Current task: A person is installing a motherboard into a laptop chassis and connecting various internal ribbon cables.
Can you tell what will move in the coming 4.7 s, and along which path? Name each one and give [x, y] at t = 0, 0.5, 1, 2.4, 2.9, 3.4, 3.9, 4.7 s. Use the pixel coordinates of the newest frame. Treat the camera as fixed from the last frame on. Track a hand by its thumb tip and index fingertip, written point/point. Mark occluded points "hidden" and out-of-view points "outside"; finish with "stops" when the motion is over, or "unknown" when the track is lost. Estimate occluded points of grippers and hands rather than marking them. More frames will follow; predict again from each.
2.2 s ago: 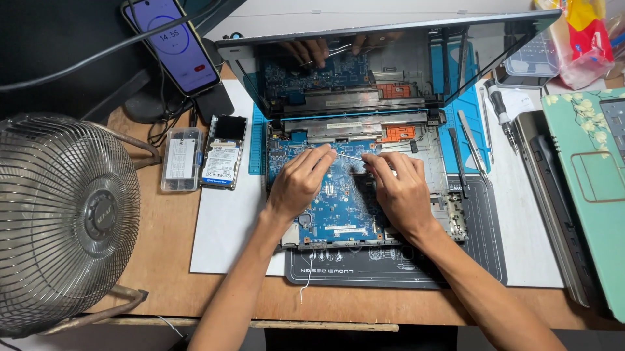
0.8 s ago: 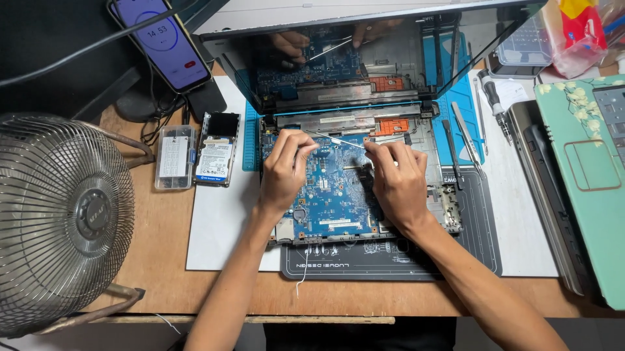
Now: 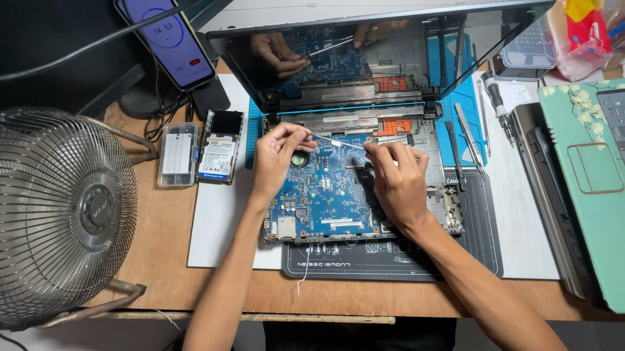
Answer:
black precision screwdriver with blue cap: [361, 147] [358, 148] [358, 148] [333, 100] [266, 91] [277, 91] [263, 105] [257, 108]
left hand: [304, 131]/[311, 132] [305, 134]/[311, 140] [301, 132]/[308, 138] [244, 147]/[253, 143] [253, 153]/[257, 147] [249, 152]/[257, 146] [253, 152]/[261, 144] [258, 155]/[267, 145]
right hand: [371, 153]/[366, 147] [371, 154]/[362, 147] [370, 154]/[364, 146] [318, 110]/[329, 62] [263, 91]/[274, 51] [278, 93]/[293, 62] [264, 110]/[271, 85] [254, 108]/[258, 84]

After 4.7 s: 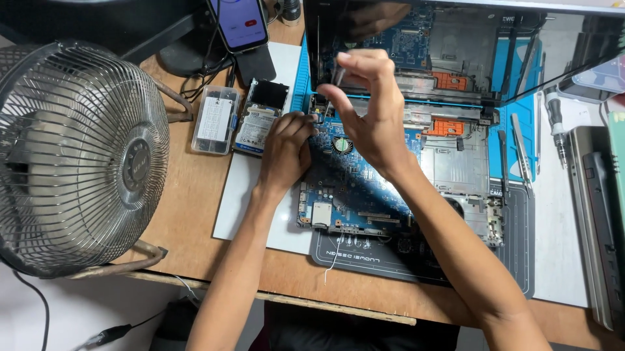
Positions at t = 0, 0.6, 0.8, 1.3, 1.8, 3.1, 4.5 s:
black precision screwdriver with blue cap: [334, 86] [324, 75] [325, 73] [330, 79] [329, 81] [325, 80] [402, 91]
left hand: [303, 136]/[316, 126] [305, 135]/[319, 131] [306, 134]/[319, 129] [303, 135]/[320, 127] [303, 136]/[321, 126] [310, 129]/[314, 117] [317, 129]/[307, 123]
right hand: [327, 85]/[345, 60] [318, 70]/[326, 51] [312, 75]/[329, 48] [313, 81]/[337, 62] [316, 82]/[342, 60] [312, 90]/[326, 61] [380, 91]/[398, 83]

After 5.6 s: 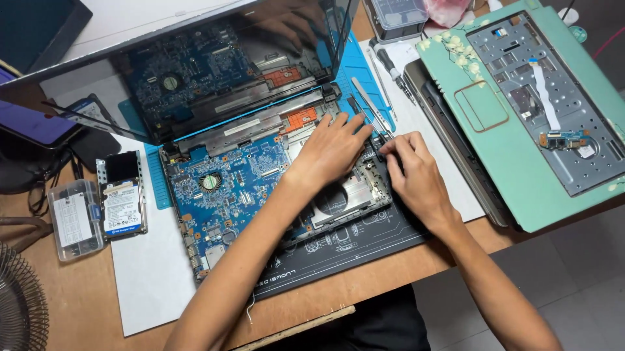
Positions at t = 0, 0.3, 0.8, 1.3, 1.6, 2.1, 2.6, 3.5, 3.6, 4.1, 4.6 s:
metal tweezers: [370, 104] [370, 106] [386, 96] [286, 127] [226, 139] [211, 144] [212, 155] [213, 149] [213, 146] [222, 122] [215, 125]
left hand: [360, 147]/[367, 130] [355, 152]/[363, 134] [206, 152]/[215, 141] [157, 161]/[165, 159] [159, 165]/[168, 163] [162, 164]/[170, 163] [162, 165]/[168, 162] [169, 157]/[171, 154] [171, 155]/[174, 154] [166, 153]/[170, 154] [166, 151]/[167, 151]
right hand: [390, 157]/[383, 153] [386, 132]/[387, 128] [394, 118]/[395, 101] [246, 182]/[247, 157] [186, 166]/[189, 152] [183, 159]/[180, 151] [185, 161]/[182, 161] [179, 157]/[175, 160] [179, 156]/[174, 159] [186, 132]/[185, 126] [178, 144]/[182, 133]

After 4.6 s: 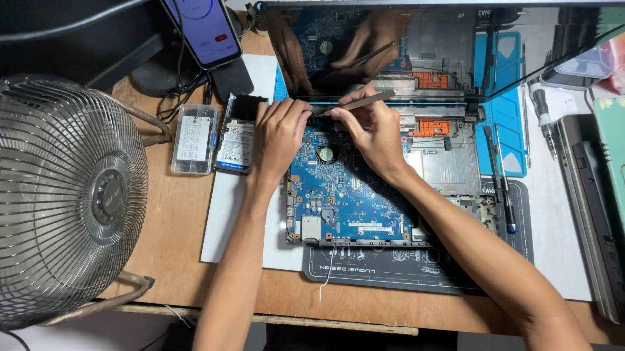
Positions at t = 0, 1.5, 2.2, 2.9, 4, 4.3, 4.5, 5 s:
metal tweezers: [356, 103] [358, 105] [356, 113] [350, 117] [355, 111] [357, 110] [358, 105] [355, 110]
left hand: [311, 111]/[310, 111] [299, 124]/[306, 123] [299, 124]/[307, 123] [299, 123]/[307, 123] [297, 119]/[305, 122] stops
right hand: [335, 109]/[341, 100] [336, 109]/[342, 102] [337, 117]/[343, 108] [331, 121]/[337, 113] [332, 116]/[338, 111] [331, 112]/[337, 108] [334, 106]/[339, 101] [331, 110]/[335, 108]

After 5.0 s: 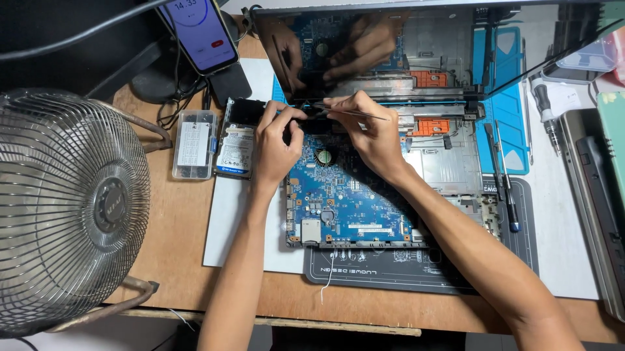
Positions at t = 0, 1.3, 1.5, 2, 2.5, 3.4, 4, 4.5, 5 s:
metal tweezers: [352, 112] [348, 127] [354, 126] [344, 132] [341, 132] [377, 113] [321, 132] [320, 128] [320, 124]
left hand: [291, 121]/[305, 120] [292, 126]/[310, 131] [292, 128]/[309, 133] [288, 125]/[306, 126] [287, 124]/[305, 126] [290, 126]/[308, 131] [285, 126]/[302, 126] stops
right hand: [328, 113]/[331, 110] [334, 130]/[331, 127] [335, 127]/[332, 125] [328, 133]/[326, 134] [326, 134]/[322, 135] [354, 109]/[354, 107] [332, 138]/[330, 124] [335, 132]/[324, 119] [338, 129]/[328, 115]

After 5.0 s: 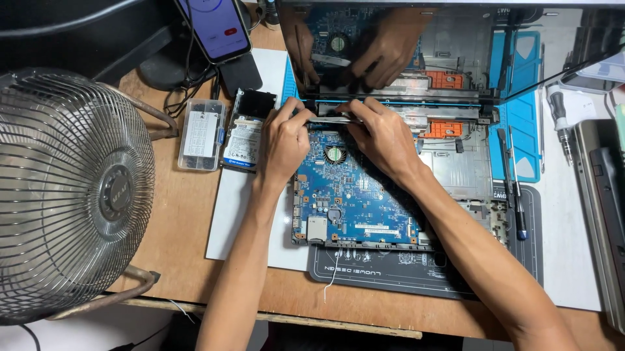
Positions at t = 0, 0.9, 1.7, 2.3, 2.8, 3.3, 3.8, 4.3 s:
metal tweezers: [332, 120] [329, 127] [331, 129] [338, 133] [339, 134] [337, 135] [337, 133] [336, 126]
left hand: [292, 123]/[312, 123] [319, 131]/[321, 124] [320, 126]/[320, 122] [314, 132]/[318, 132] [311, 141]/[326, 138] [305, 136]/[323, 134] stops
right hand: [349, 126]/[341, 111] [342, 133]/[339, 122] [351, 134]/[342, 124] [353, 137]/[343, 128] [354, 137]/[344, 129] [351, 139]/[342, 127] [352, 137]/[341, 126] [354, 133]/[344, 125]

